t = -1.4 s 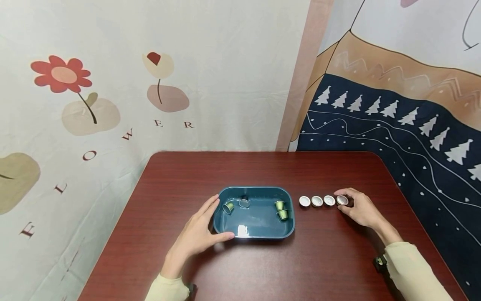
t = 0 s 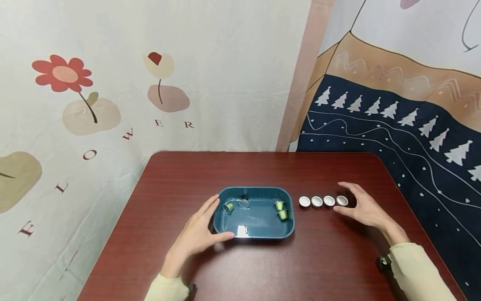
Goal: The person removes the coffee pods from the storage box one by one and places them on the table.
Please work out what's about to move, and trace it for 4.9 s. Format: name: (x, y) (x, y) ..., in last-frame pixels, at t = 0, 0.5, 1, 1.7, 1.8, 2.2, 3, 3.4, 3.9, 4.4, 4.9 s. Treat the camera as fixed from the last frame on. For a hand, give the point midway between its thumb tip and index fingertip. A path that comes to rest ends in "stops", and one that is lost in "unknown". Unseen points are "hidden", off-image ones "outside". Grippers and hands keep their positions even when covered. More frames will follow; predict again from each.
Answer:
right hand: (330, 196) (328, 193) (318, 192) (309, 191) (308, 190) (302, 190) (282, 199) (274, 208) (270, 213) (268, 215) (269, 218)

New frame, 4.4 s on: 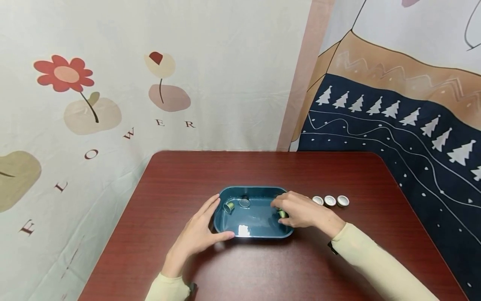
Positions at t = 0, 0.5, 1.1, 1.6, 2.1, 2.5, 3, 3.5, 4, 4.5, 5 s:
green coffee pod: (283, 214) (283, 216) (282, 219) (283, 220) (281, 217) (277, 215) (278, 217) (279, 217) (277, 210) (272, 202) (273, 199)
right hand: (269, 215) (270, 218) (270, 221) (271, 223) (270, 221) (265, 217) (264, 218) (268, 220) (265, 212) (262, 207) (265, 203)

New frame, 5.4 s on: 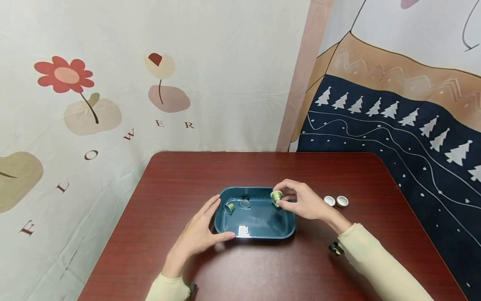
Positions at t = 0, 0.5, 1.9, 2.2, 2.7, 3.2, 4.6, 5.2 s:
green coffee pod: (277, 196) (283, 195) (312, 201) (315, 206) (313, 213) (312, 216) stops
right hand: (269, 200) (275, 198) (302, 202) (304, 208) (303, 217) (302, 221) stops

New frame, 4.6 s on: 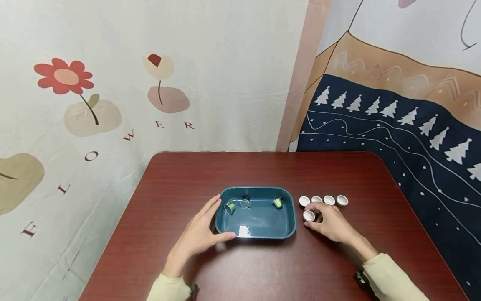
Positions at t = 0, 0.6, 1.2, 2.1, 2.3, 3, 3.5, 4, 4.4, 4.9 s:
right hand: (300, 220) (299, 220) (299, 219) (300, 218) (302, 218) (298, 207) (284, 200) (273, 199) (265, 199) (264, 201)

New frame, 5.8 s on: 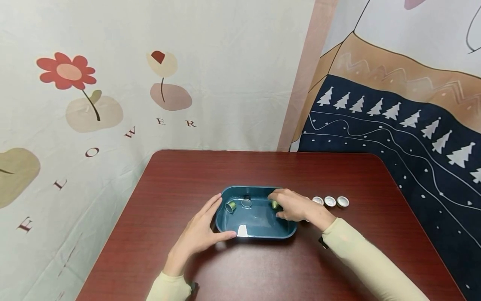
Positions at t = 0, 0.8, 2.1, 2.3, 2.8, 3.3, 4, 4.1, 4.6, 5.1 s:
green coffee pod: (275, 204) (274, 208) (272, 206) (272, 204) (272, 202) (276, 201) (288, 199) (291, 200) (301, 202) (315, 206)
right hand: (265, 207) (267, 211) (264, 210) (264, 209) (264, 204) (268, 203) (278, 204) (280, 204) (291, 205) (304, 210)

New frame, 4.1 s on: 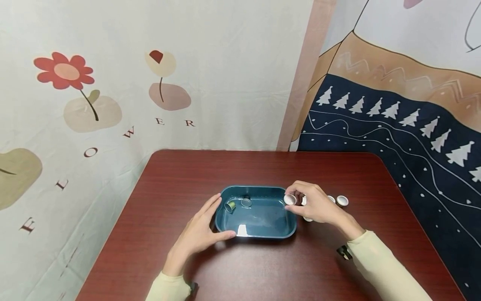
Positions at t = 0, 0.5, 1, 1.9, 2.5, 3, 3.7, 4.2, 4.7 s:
green coffee pod: (290, 200) (301, 202) (314, 206) (322, 212) stops
right hand: (280, 204) (291, 205) (304, 209) (312, 215) stops

